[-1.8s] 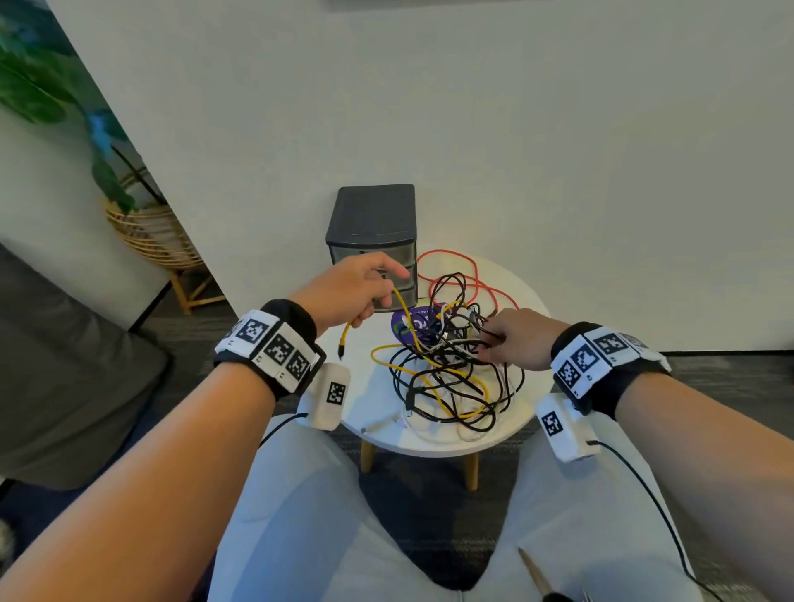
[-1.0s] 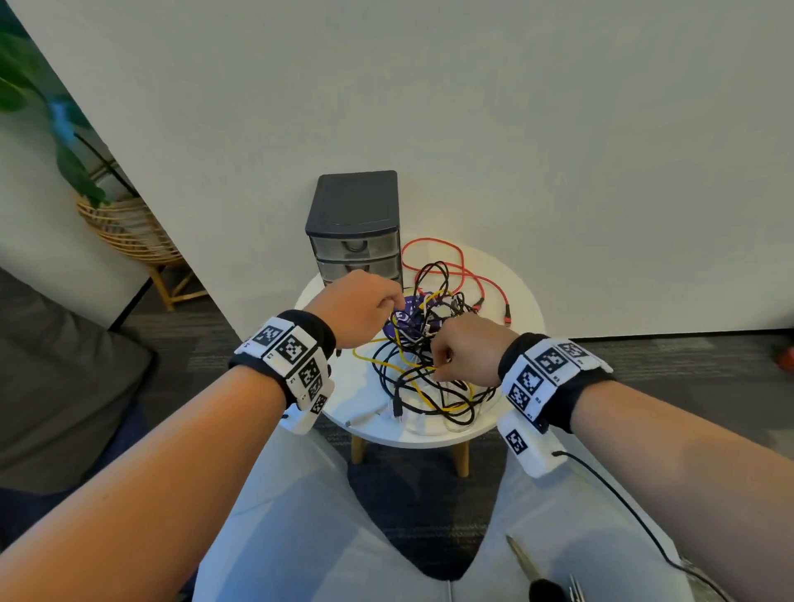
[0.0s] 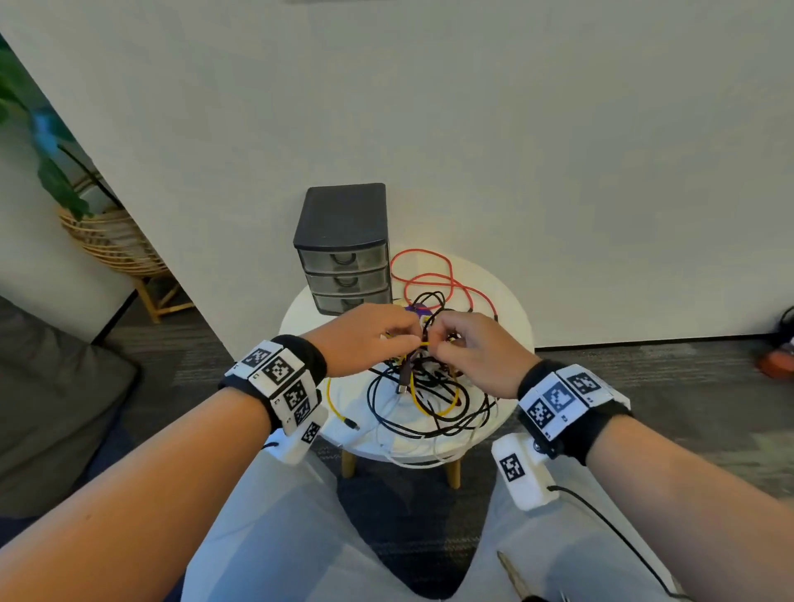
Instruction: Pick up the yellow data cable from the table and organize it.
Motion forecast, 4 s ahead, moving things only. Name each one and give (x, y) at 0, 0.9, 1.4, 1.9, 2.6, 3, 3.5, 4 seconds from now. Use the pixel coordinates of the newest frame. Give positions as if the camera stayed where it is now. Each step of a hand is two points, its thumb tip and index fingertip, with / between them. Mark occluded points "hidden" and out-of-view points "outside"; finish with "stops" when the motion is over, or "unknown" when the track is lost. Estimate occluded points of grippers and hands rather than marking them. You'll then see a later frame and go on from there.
yellow data cable: (422, 391) (418, 375) (413, 388) (486, 268) (494, 327) (477, 414) (441, 376) (396, 324)
tangle of black cables: (428, 385) (434, 381) (432, 385) (433, 369) (437, 378) (435, 379) (433, 379) (423, 381)
left hand: (417, 340)/(414, 350) (423, 328)/(424, 340) (416, 323)/(411, 343) (396, 343)/(395, 349) (373, 442)/(383, 401) (374, 399)/(379, 391) (385, 359)/(398, 346) (375, 283)/(380, 278)
right hand: (434, 349)/(433, 353) (424, 319)/(431, 345) (417, 300)/(428, 338) (474, 219)/(448, 218) (473, 280)/(463, 289) (462, 344)/(485, 364) (441, 308)/(455, 307) (420, 390)/(411, 336)

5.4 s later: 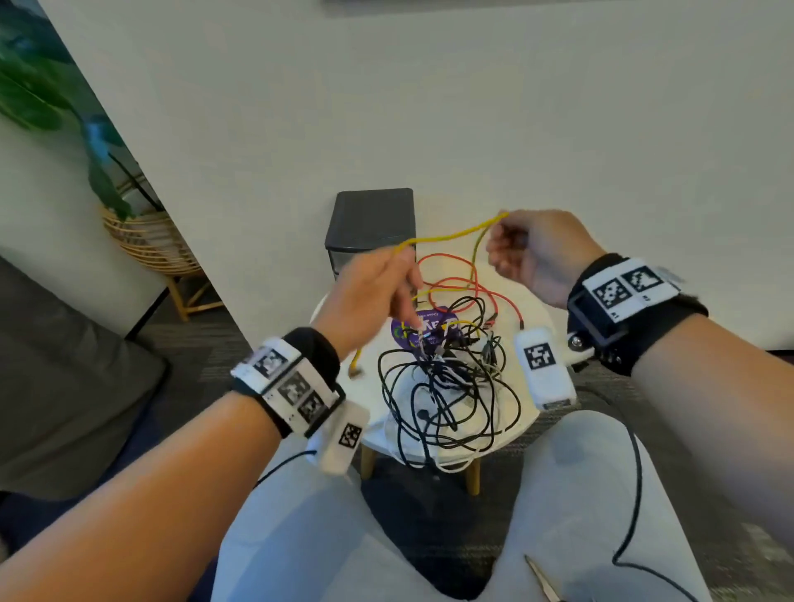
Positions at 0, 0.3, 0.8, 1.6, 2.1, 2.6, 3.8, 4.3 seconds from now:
yellow data cable: (465, 233) (409, 242) (423, 307) (424, 290) (434, 301) (460, 238) (450, 279) (500, 249)
tangle of black cables: (447, 385) (447, 385) (449, 392) (449, 382) (449, 382) (449, 382) (445, 380) (431, 375)
left hand: (406, 253)/(417, 290) (345, 186)/(356, 213) (383, 318)/(374, 335) (449, 338)/(443, 310) (444, 342)/(441, 340) (435, 262)/(441, 284) (436, 321)/(431, 324) (408, 307)/(413, 330)
right hand: (499, 216)/(494, 234) (479, 303)/(479, 315) (465, 363)/(466, 375) (459, 306)/(466, 317) (449, 272)/(448, 294) (499, 263)/(474, 198) (452, 263)/(458, 280) (515, 151)/(515, 171)

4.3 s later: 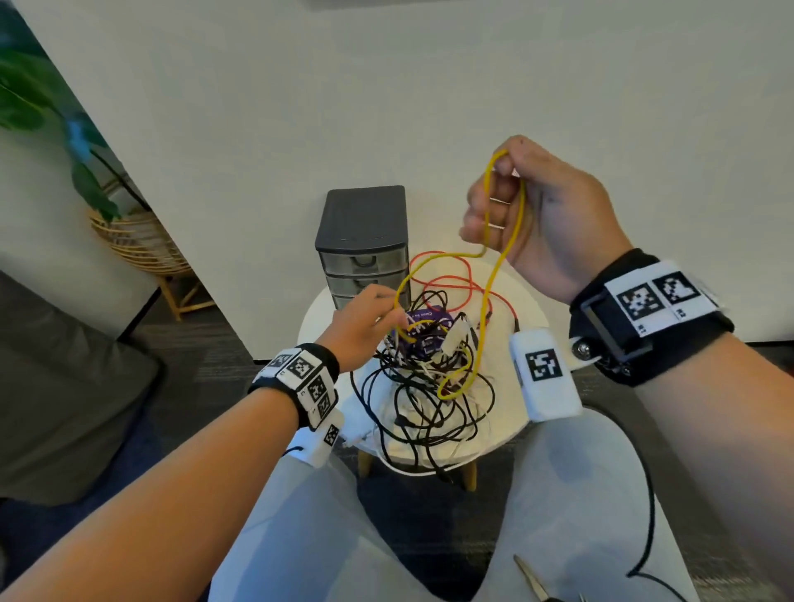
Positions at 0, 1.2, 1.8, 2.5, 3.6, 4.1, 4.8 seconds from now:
yellow data cable: (490, 254) (451, 369) (444, 317) (436, 247) (450, 270) (468, 197) (464, 167)
tangle of black cables: (424, 379) (416, 390) (426, 385) (422, 387) (417, 381) (412, 390) (412, 390)
left hand: (400, 310)/(406, 332) (398, 318)/(390, 333) (435, 327)/(418, 333) (438, 290)/(442, 308) (439, 266)/(433, 290) (409, 219)/(412, 257) (390, 98)/(409, 140)
right hand: (505, 153)/(505, 175) (427, 328)/(431, 329) (440, 195)/(437, 206) (489, 54)/(479, 24) (464, 203)/(458, 222) (524, 194)/(507, 223) (480, 206)/(480, 235)

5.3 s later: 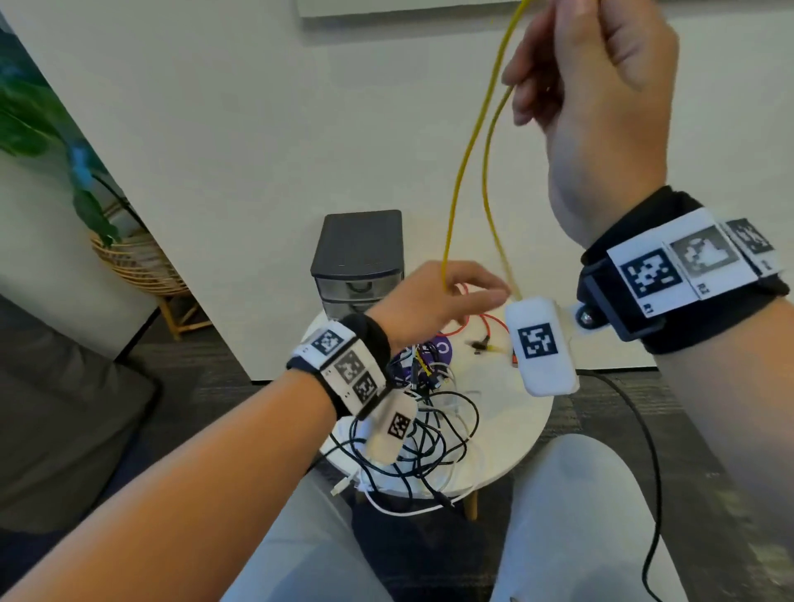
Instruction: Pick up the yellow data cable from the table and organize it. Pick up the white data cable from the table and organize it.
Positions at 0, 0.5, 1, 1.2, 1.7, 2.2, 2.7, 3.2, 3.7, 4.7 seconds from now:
yellow data cable: (474, 161) (529, 145) (482, 223) (459, 286) (437, 264) (477, 275) (491, 291) (474, 304) (466, 321) (466, 321)
white data cable: (403, 453) (403, 453) (403, 453) (403, 453) (403, 453) (403, 453) (403, 453) (403, 453) (403, 453) (408, 379)
left hand: (500, 295)/(504, 287) (466, 293)/(467, 319) (403, 199)/(417, 228) (388, 279)/(391, 301) (400, 213)/(415, 225) (434, 229)/(452, 224) (448, 277)/(448, 248) (426, 293)/(435, 276) (396, 297)/(415, 286) (404, 382)/(415, 361)
right hand: (576, 5)/(534, 44) outside/(688, 6) (551, 248)/(529, 257) (520, 307)/(511, 319) (483, 278)/(502, 198) (484, 264)/(485, 286) (493, 256)/(504, 256) (492, 289)/(494, 291) (461, 301)/(453, 307) (419, 329)/(419, 343)

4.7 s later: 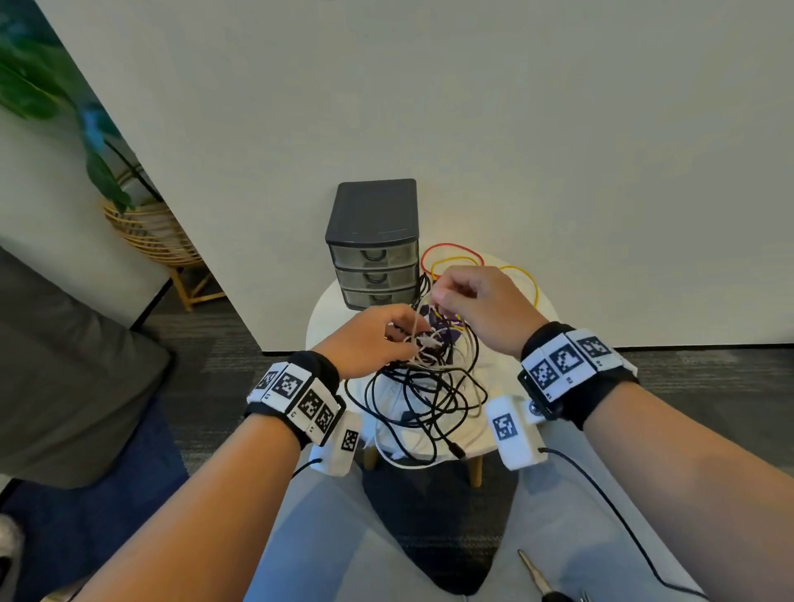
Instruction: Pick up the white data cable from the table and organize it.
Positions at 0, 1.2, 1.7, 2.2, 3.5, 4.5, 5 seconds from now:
white data cable: (426, 341) (471, 295) (462, 334) (457, 325) (520, 336) (453, 387) (464, 369)
tangle of black cables: (424, 387) (445, 373) (452, 373) (452, 372) (447, 373) (447, 380) (454, 388)
left hand: (419, 348)/(430, 328) (430, 313)/(450, 288) (422, 285)/(462, 284) (424, 294)/(426, 241) (430, 313)/(445, 295) (403, 336)/(414, 347) (451, 352)/(455, 346)
right hand: (436, 295)/(436, 308) (481, 235)/(467, 247) (495, 323)/(490, 328) (463, 311)/(468, 308) (557, 252)/(548, 272) (469, 401)/(447, 372) (483, 340)/(478, 341)

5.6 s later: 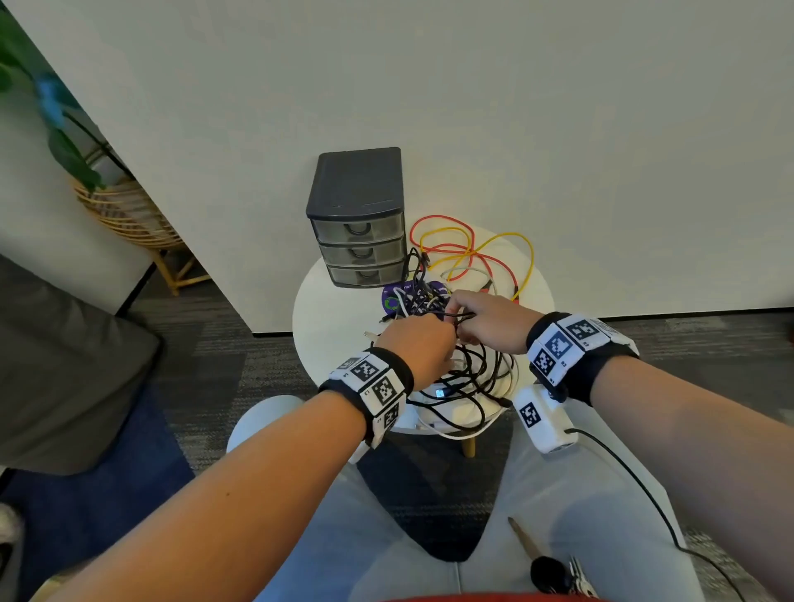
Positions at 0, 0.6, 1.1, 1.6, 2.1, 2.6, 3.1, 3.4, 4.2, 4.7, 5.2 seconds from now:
white data cable: (462, 366) (450, 331) (452, 332) (444, 330) (443, 314) (426, 301) (430, 284) (423, 263) (442, 247) (436, 230) (435, 219)
tangle of black cables: (453, 366) (447, 350) (439, 355) (437, 348) (434, 344) (421, 339) (423, 344) (429, 342) (429, 344) (431, 346) (436, 343)
left hand: (458, 355)/(448, 350) (438, 309)/(436, 315) (444, 299)/(422, 328) (430, 299)/(433, 312) (436, 288)/(404, 310) (422, 287)/(421, 291) (441, 322)/(452, 316) (440, 296)/(445, 318) (445, 323)/(449, 322) (450, 310)/(454, 311) (456, 297)/(450, 296)
right hand: (462, 329)/(448, 325) (447, 351)/(449, 325) (447, 347)/(465, 337) (446, 334)/(460, 329) (438, 324)/(441, 292) (427, 290)/(445, 305) (426, 211)/(426, 233) (438, 207)/(438, 208) (479, 154)/(470, 182) (461, 159)/(479, 161) (459, 129)/(473, 149)

